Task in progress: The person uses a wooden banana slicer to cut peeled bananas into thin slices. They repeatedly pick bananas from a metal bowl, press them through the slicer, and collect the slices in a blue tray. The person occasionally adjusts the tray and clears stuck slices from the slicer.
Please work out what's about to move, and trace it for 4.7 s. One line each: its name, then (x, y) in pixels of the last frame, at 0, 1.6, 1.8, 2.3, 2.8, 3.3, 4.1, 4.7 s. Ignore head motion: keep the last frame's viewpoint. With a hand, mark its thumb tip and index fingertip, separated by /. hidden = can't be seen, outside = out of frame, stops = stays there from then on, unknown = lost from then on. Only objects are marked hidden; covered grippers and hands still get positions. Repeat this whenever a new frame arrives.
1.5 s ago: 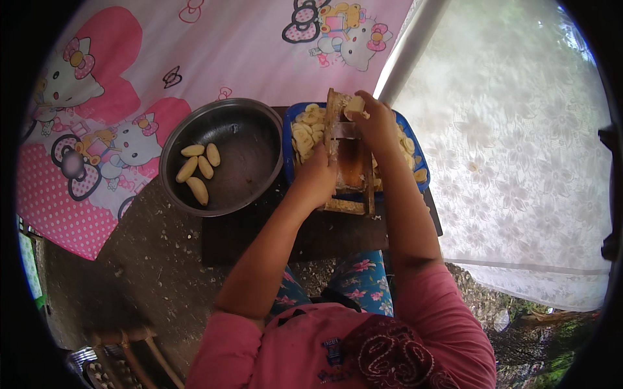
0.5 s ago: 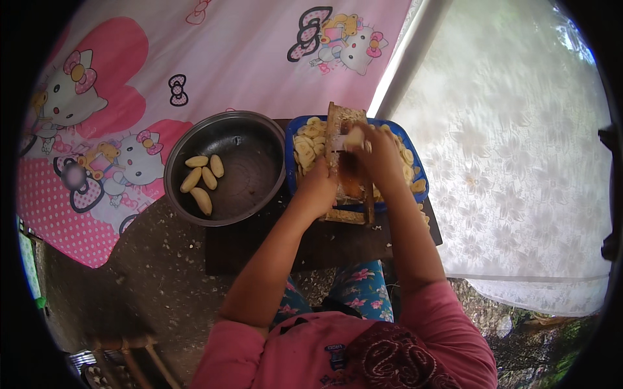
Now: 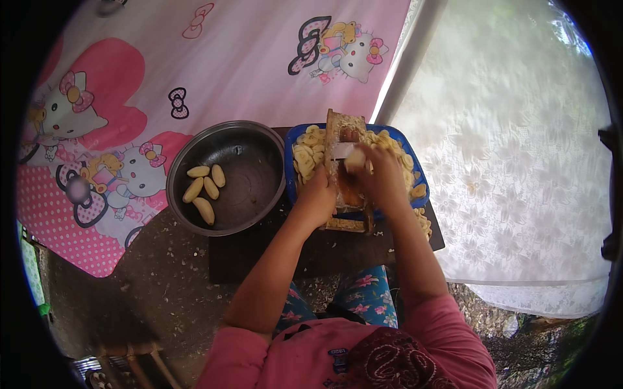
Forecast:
wooden banana slicer: (348, 173) (352, 177) (353, 173) (345, 166) (329, 162) (327, 164) (321, 160) (320, 158)
peeled banana piece: (354, 160) (350, 130) (351, 126) (354, 130) (342, 163) (332, 151) (329, 136) (329, 125)
left hand: (332, 176)/(329, 161) (340, 180)/(334, 159) (343, 187)/(321, 158) (326, 194)/(316, 168) (318, 195)/(315, 176) (314, 193)/(317, 178) (304, 182)/(309, 167) (303, 182)/(310, 165)
right hand: (354, 168)/(358, 145) (347, 139)/(355, 119) (348, 134)/(357, 115) (349, 140)/(359, 118) (339, 175)/(347, 148) (331, 165)/(334, 137) (329, 151)/(329, 128) (326, 137)/(329, 116)

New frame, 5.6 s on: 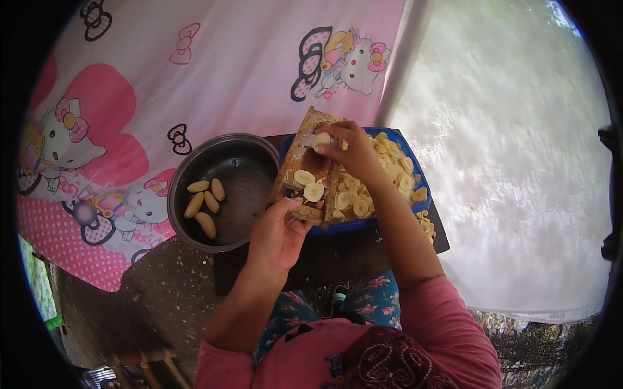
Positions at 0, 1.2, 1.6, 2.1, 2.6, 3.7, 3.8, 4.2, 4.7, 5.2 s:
wooden banana slicer: (310, 167) (307, 165) (308, 165) (308, 166) (310, 168) (315, 173) (313, 167) (331, 160) (336, 154) (330, 162)
peeled banana piece: (321, 141) (312, 161) (316, 162) (321, 164) (320, 169) (330, 133) (330, 125) (352, 122) (357, 116) (347, 127)
thin banana slice: (304, 177) (299, 176) (301, 177) (301, 178) (302, 181) (307, 188) (306, 183) (326, 174) (329, 169) (328, 174)
left hand: (297, 200)/(302, 183) (290, 195)/(296, 178) (290, 198)/(298, 183) (292, 198)/(298, 185) (293, 203)/(298, 186) (294, 210)/(303, 195) (293, 204)/(303, 188) (315, 193)/(320, 174) (315, 185)/(322, 168) (313, 185)/(321, 168)
right hand: (318, 150)/(320, 130) (310, 172)/(309, 152) (317, 165)/(317, 146) (320, 168)/(320, 152) (318, 178)/(319, 160) (336, 181)/(318, 164) (340, 193)/(322, 173) (350, 199)/(339, 178) (377, 171)/(373, 161) (359, 187)/(352, 164)

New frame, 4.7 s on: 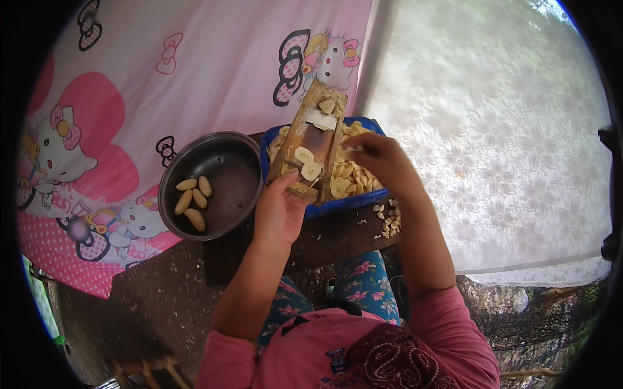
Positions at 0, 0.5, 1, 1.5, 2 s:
peeled banana piece: (327, 106) (319, 117) (318, 118) (326, 113) (323, 113)
thin banana slice: (304, 155) (304, 160) (331, 161) (355, 161) (374, 216)
right hand: (349, 155)/(346, 147) (334, 170)/(326, 149) (313, 182)/(302, 166) (368, 162)/(356, 157) (379, 180)/(378, 176)

